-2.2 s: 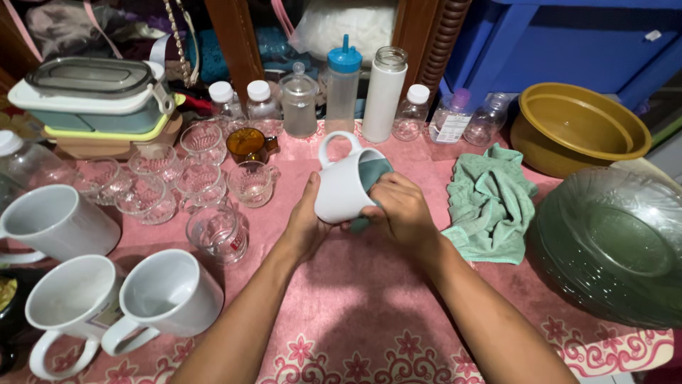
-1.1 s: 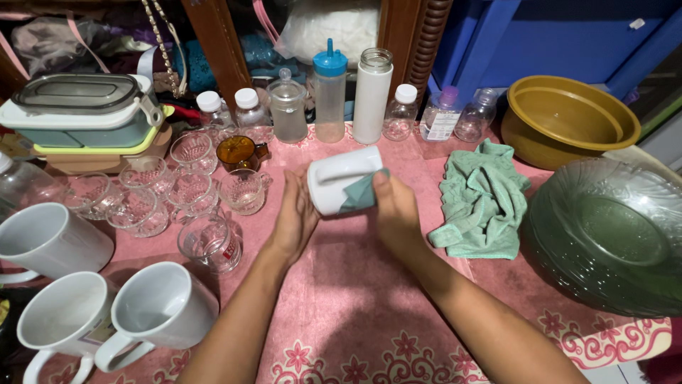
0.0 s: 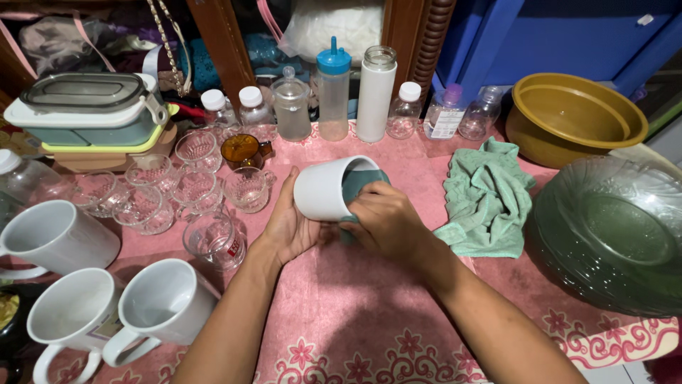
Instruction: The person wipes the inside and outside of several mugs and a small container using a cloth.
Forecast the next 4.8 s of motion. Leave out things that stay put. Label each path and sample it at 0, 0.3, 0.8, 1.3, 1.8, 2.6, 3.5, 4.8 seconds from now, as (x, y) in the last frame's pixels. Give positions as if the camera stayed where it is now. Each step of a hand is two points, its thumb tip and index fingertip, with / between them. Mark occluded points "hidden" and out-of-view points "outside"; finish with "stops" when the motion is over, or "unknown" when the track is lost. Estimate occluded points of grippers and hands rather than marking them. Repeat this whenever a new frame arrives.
plain white mug: (332, 190) (337, 181) (335, 177) (335, 185) (337, 187) (334, 182) (317, 194) (331, 187)
small dark teal cloth: (362, 187) (362, 201) (392, 178) (398, 158) stops
light green patterned cloth: (486, 199) (486, 199) (486, 199) (475, 204) (469, 200) (438, 181) (416, 195) (421, 195)
left hand: (291, 169)/(336, 186) (306, 186)/(322, 166) (327, 203)/(295, 159) (331, 202)/(297, 166) (333, 204)/(300, 168) (299, 188)/(314, 170) (282, 181)/(326, 184) (312, 191)/(313, 167)
right hand: (339, 226)/(357, 222) (372, 182)/(360, 202) (397, 156)/(390, 166) (477, 181)/(502, 162) (494, 148)/(516, 138) (424, 163)/(409, 162) (333, 230)/(341, 217) (357, 199)/(349, 213)

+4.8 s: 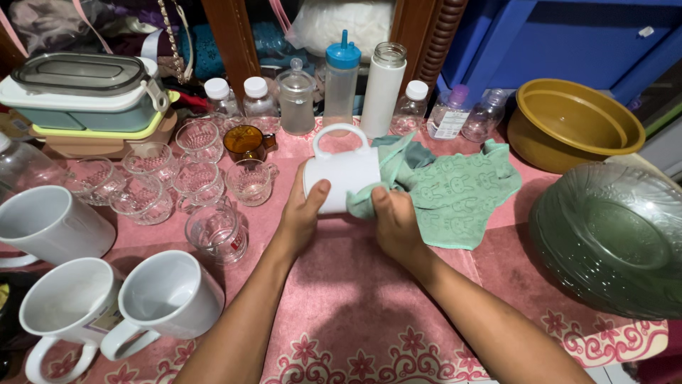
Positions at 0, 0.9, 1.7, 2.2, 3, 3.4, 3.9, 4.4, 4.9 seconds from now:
plain white mug: (343, 179) (346, 182) (347, 163) (351, 168) (346, 161) (352, 163) (351, 166) (351, 188) (320, 169)
light green patterned cloth: (442, 190) (451, 187) (444, 179) (461, 190) (451, 197) (457, 194) (433, 182) (436, 194) (414, 201)
left hand: (324, 182)/(324, 158) (313, 166)/(332, 161) (348, 199)/(312, 153) (366, 208)/(318, 165) (364, 196)/(312, 144) (372, 202)/(327, 144) (335, 184)/(335, 156) (331, 181)/(353, 162) (299, 173)/(309, 158)
right hand: (372, 192)/(360, 206) (380, 190)/(380, 210) (465, 141)/(444, 150) (396, 171)/(393, 152) (371, 177)/(351, 182) (396, 162)/(402, 157) (446, 137)/(431, 120) (364, 185)/(368, 151) (344, 213)/(324, 178)

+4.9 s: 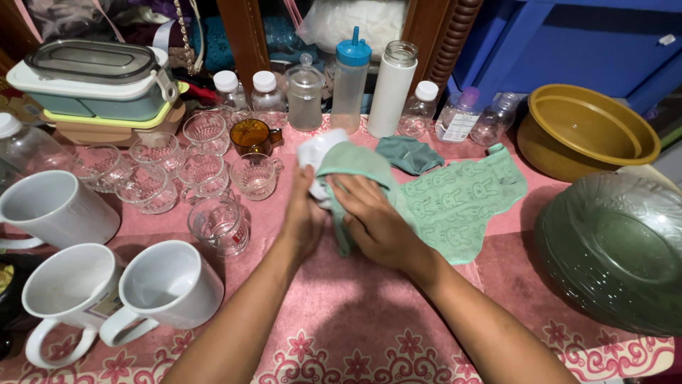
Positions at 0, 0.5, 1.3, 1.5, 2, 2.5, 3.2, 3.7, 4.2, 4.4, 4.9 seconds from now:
plain white mug: (328, 164) (349, 183) (358, 186) (337, 174) (355, 183) (357, 174) (359, 180) (318, 166) (323, 162) (321, 162) (359, 174)
left hand: (307, 167)/(317, 153) (338, 184)/(344, 152) (351, 189)/(350, 155) (318, 167)/(325, 147) (354, 185)/(345, 156) (309, 169)/(342, 151) (340, 180)/(346, 160) (324, 170)/(307, 144) (274, 155)/(305, 136) (264, 159)/(300, 136) (323, 164)/(319, 147)
right hand: (351, 210)/(333, 174) (361, 187)/(374, 155) (374, 169)/(389, 129) (358, 184)/(359, 143) (374, 176)/(376, 136) (385, 161)/(393, 123) (382, 159)/(380, 125) (335, 198)/(319, 163) (354, 186)/(355, 147) (343, 193)/(344, 152) (390, 155)/(385, 132)

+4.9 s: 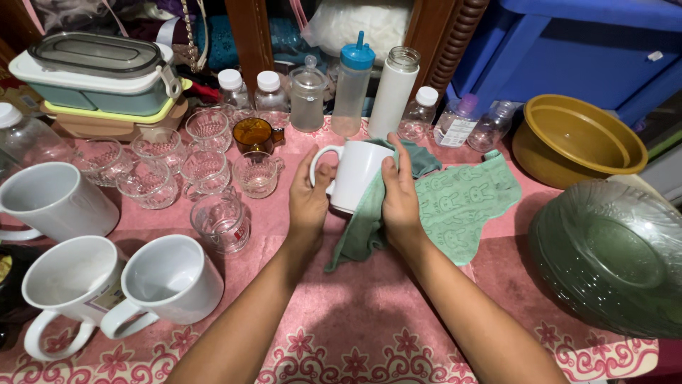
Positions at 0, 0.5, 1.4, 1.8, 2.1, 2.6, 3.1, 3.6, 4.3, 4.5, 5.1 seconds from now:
plain white mug: (359, 176) (307, 158) (344, 178) (359, 178) (355, 174) (316, 170) (343, 177) (340, 174) (339, 185) (341, 189) (328, 198)
light green patterned cloth: (433, 205) (414, 200) (422, 207) (427, 206) (431, 206) (415, 203) (427, 207) (440, 197) (487, 219) stops
left hand: (325, 165)/(321, 148) (292, 158)/(305, 161) (313, 157)/(334, 153) (332, 164)/(363, 170) (358, 180)/(353, 159) (305, 162)/(323, 154) (348, 186)/(343, 155) (361, 194)/(324, 145) (359, 202)/(322, 155) (359, 195)/(327, 154) (348, 209)/(330, 150)
right hand: (391, 159)/(387, 136) (332, 209)/(322, 173) (356, 186)/(349, 150) (382, 172)/(384, 139) (387, 165)/(383, 134) (333, 211)/(321, 178) (375, 181)/(374, 146) (486, 140)/(474, 139) (401, 175)/(413, 175) (375, 193)/(387, 193) (364, 207)/(379, 203)

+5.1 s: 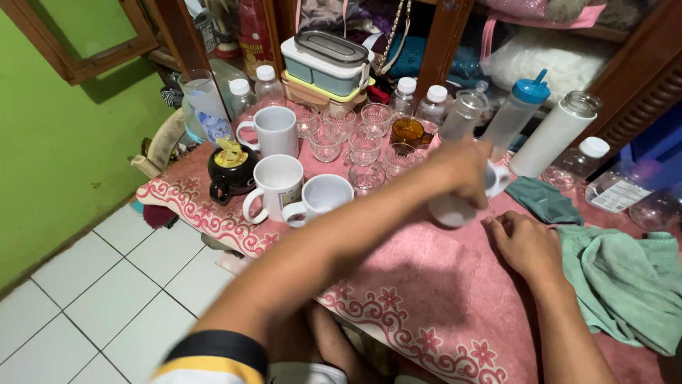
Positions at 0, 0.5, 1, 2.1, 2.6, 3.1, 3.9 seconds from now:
plain white mug: (462, 196) (342, 117) (321, 144) (325, 158) (318, 159) stops
plain white mug: (276, 132) (276, 132) (276, 132) (276, 132) (277, 128) (269, 95) (499, 190)
left hand: (481, 209)/(482, 157) (343, 129)/(362, 74) (315, 157)/(336, 113) (310, 172)/(342, 137) (277, 141)/(279, 132) (263, 97)/(254, 89) (491, 155)/(494, 171)
right hand: (487, 221)/(502, 226) (487, 220)/(501, 225) (486, 219)/(502, 226) (484, 217)/(502, 224) (486, 218)/(501, 225) (486, 216)/(503, 221) (596, 207)/(586, 234)

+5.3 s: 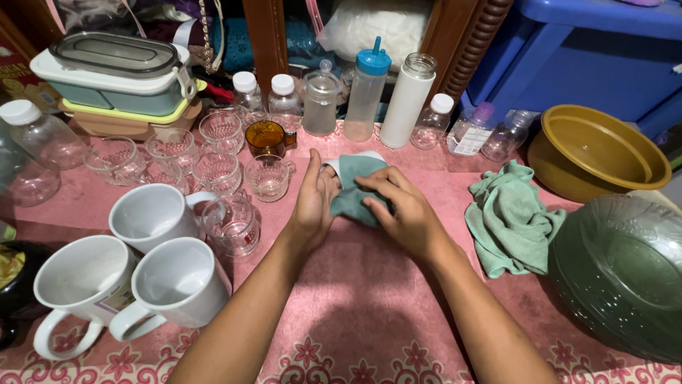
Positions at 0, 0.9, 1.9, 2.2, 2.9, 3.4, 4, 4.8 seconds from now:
plain white mug: (352, 179) (349, 191) (353, 211) (349, 207) (356, 203) (350, 208) (361, 188) (356, 198)
small dark teal cloth: (359, 189) (365, 177) (351, 202) (350, 186) (362, 182) (351, 186) (390, 176) (368, 206)
left hand: (312, 150)/(360, 160) (317, 154)/(360, 165) (312, 158)/(366, 178) (309, 158)/(355, 188) (332, 165)/(355, 193) (324, 165)/(345, 188) (335, 164)/(354, 172) (337, 168)/(349, 193)
right hand: (369, 199)/(358, 184) (380, 192)/(368, 178) (360, 227)/(337, 206) (357, 212)/(347, 185) (373, 202)/(364, 171) (355, 208)/(348, 173) (384, 177)/(381, 166) (376, 184)/(363, 177)

